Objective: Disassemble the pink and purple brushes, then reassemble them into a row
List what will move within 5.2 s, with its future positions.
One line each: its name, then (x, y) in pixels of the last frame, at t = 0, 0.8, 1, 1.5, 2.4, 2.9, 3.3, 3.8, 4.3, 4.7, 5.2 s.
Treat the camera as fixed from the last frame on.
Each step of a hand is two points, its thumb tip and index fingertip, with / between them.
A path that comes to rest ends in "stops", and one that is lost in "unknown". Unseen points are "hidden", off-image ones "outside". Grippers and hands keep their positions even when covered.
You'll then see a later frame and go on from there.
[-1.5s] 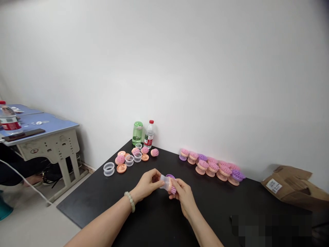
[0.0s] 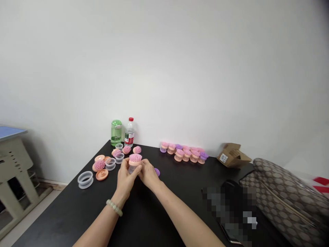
pink brush head: (135, 159) (146, 169) (145, 174) (148, 177) (149, 179) (148, 177) (150, 183) (151, 182) (146, 177) (145, 178) (146, 181)
clear plastic ring: (134, 168) (152, 176) (153, 178) (155, 182) (156, 183) (156, 181) (158, 185) (160, 182) (154, 179) (152, 181) (153, 186)
peach brush base: hidden (159, 188) (160, 187) (161, 185) (162, 186) (162, 183) (163, 186) (165, 183) (160, 179) (157, 182) (159, 186)
left hand: (141, 164)/(135, 160) (154, 176)/(150, 167) (156, 181)/(150, 171) (160, 187)/(151, 176) (161, 191)/(152, 180) (160, 188)/(151, 175) (162, 195)/(156, 177) (160, 191)/(157, 177) (155, 178)/(151, 173) (154, 174)/(149, 175) (157, 178)/(150, 180)
right hand: (136, 169)/(136, 169) (153, 198)/(157, 179) (155, 196)/(158, 178) (154, 193)/(160, 179) (157, 188)/(158, 185) (164, 176)/(153, 187) (163, 176)/(154, 195) (164, 174)/(156, 188) (159, 180)/(154, 176) (156, 187)/(155, 172) (155, 192)/(154, 182)

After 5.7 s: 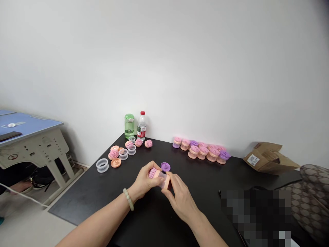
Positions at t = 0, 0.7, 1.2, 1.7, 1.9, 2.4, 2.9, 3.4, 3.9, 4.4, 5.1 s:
pink brush head: (154, 174) (154, 173) (154, 173) (161, 181) (166, 188) (160, 177) (171, 167) (186, 150) (184, 148) stops
clear plastic ring: (162, 180) (163, 175) (163, 174) (168, 185) (173, 189) hidden hidden hidden hidden hidden hidden
peach brush base: (167, 183) (167, 176) (167, 176) (172, 186) (177, 190) (167, 182) (174, 174) (185, 156) (183, 153) stops
clear plastic ring: (123, 154) (123, 154) (123, 154) (123, 154) (123, 154) (123, 154) (123, 154) (123, 154) (123, 154) (120, 155) (151, 176)
left hand: (165, 179)/(160, 173) (166, 175)/(160, 170) (166, 176)/(160, 170) (171, 190)/(167, 180) (173, 193)/(173, 185) (165, 182)/(163, 170) (168, 184)/(166, 164) (160, 181)/(164, 163) (149, 171)/(151, 158) (128, 161)/(133, 158) (146, 168)/(147, 159)
right hand: (164, 187)/(163, 174) (170, 174)/(167, 164) (166, 177)/(165, 166) (169, 172)/(163, 189) (170, 170)/(165, 185) (166, 174)/(161, 171) (171, 173)/(171, 166) (183, 155)/(187, 154) (183, 153)/(185, 156) (180, 158)/(180, 160) (163, 169)/(162, 162)

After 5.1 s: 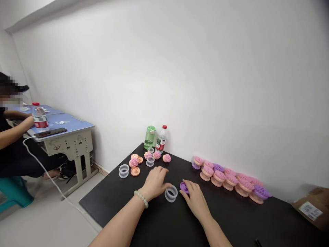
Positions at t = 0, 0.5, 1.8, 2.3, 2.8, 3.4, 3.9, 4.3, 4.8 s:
pink brush head: (167, 158) (167, 158) (189, 198) (187, 201) (192, 201) (192, 206) (192, 208) (194, 202) (193, 200)
clear plastic ring: (150, 161) (150, 160) (179, 197) (179, 198) (180, 196) (180, 199) (180, 203) (184, 195) (183, 194)
clear plastic ring: (171, 193) (161, 173) stops
left hand: (165, 183)/(167, 174) (153, 175)/(155, 161) (180, 211)/(181, 193) (187, 216)/(186, 196) (189, 212)/(184, 195) (190, 210)/(187, 201) (183, 187)/(184, 204) (190, 207)/(189, 193) (188, 198)/(186, 191)
right hand: (182, 189)/(181, 181) (183, 185)/(184, 177) (187, 200)/(185, 190) (186, 206)/(184, 192) (188, 206)/(188, 194) (189, 210)/(187, 197) (188, 212)/(187, 198) (188, 204)/(191, 188) (186, 203)/(188, 193)

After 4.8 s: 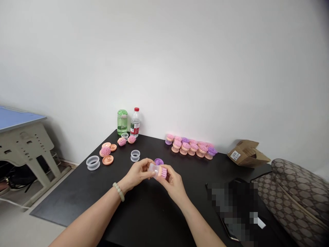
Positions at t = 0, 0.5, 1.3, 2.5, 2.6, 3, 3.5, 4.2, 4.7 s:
pink brush head: (162, 173) (159, 176) (162, 172) (163, 172) (164, 171) (162, 173) (164, 171) (163, 173) (140, 160)
clear plastic ring: (154, 170) (150, 173) (154, 172) (154, 171) (155, 170) (154, 172) (156, 170) (155, 174) (148, 165)
peach brush base: (108, 160) (108, 160) (108, 160) (108, 160) (108, 160) (108, 164) (145, 169) (149, 187) (149, 186)
left hand: (158, 173)/(156, 167) (153, 161)/(152, 175) (154, 165)/(153, 168) (149, 169)/(146, 161) (135, 159)/(133, 155) (123, 167)/(125, 161) (149, 176)/(152, 160) (156, 188)/(154, 167) (151, 169)/(144, 157)
right hand: (157, 177)/(158, 168) (154, 180)/(157, 168) (157, 175)/(159, 168) (159, 174)/(161, 168) (159, 173)/(161, 168) (158, 175)/(160, 169) (161, 171)/(161, 165) (160, 176)/(163, 164) (154, 180)/(155, 170)

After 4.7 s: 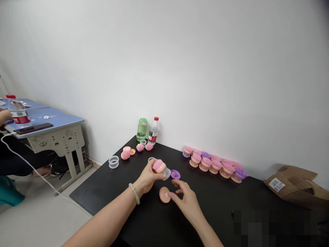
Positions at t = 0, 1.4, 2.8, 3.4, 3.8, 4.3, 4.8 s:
pink brush head: (159, 166) (164, 176) (165, 178) (167, 178) (164, 174) (166, 176) (163, 186)
clear plastic ring: (166, 173) (174, 181) (174, 184) (177, 183) (174, 178) (175, 180) (171, 185)
peach brush base: (164, 195) (180, 185) (180, 186) (182, 187) (179, 183) (181, 182) (178, 186)
left hand: (169, 177)/(162, 164) (178, 186)/(170, 176) (175, 185)/(171, 179) (177, 192)/(173, 174) (175, 185)/(169, 171) (175, 188)/(171, 173) (171, 173)/(168, 183)
right hand: (171, 191)/(172, 181) (175, 189)/(179, 176) (175, 193)/(178, 175) (186, 179)/(172, 186) (177, 183)/(173, 178) (179, 186)/(178, 170) (182, 191)/(175, 175)

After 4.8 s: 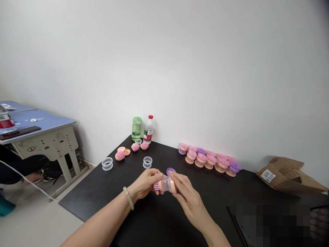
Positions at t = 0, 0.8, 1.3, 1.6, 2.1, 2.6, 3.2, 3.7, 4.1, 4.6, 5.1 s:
pink brush head: (157, 186) (163, 181) (162, 176) (161, 178) (160, 172) (180, 152) stops
clear plastic ring: (166, 185) (172, 183) (171, 181) (170, 183) (166, 173) hidden hidden hidden hidden hidden hidden
peach brush base: (173, 185) (177, 186) (176, 185) (173, 186) (168, 172) (180, 158) stops
clear plastic ring: (107, 163) (107, 163) (107, 163) (107, 163) (107, 163) (107, 163) (107, 163) (107, 163) (110, 165) (136, 170) (143, 164)
pink brush head: (120, 156) (120, 156) (120, 156) (120, 156) (120, 156) (120, 156) (120, 156) (120, 156) (120, 156) (140, 163) (141, 164)
peach brush base: (121, 149) (121, 149) (121, 149) (121, 149) (121, 149) (121, 149) (121, 149) (121, 149) (121, 150) (142, 154) (151, 152)
peach brush base: (127, 152) (127, 152) (127, 152) (127, 152) (127, 152) (127, 152) (127, 152) (127, 152) (127, 152) (145, 158) (147, 157)
left hand: (166, 173)/(163, 182) (174, 191)/(171, 176) (170, 181)/(168, 172) (171, 185)/(166, 176) (164, 176)/(163, 165) (181, 157)/(181, 150) (176, 162)/(178, 151) (112, 179)/(117, 167) (123, 148)/(122, 148) (140, 154)/(141, 152) (144, 171)/(144, 160)
right hand: (177, 190)/(169, 174) (176, 178)/(170, 186) (173, 181)/(169, 182) (170, 182)/(166, 180) (187, 174)/(188, 169) (189, 175)/(189, 169) (186, 177)/(184, 172) (183, 179)/(181, 176) (184, 179)/(183, 176) (180, 181)/(178, 177) (179, 181)/(176, 178)

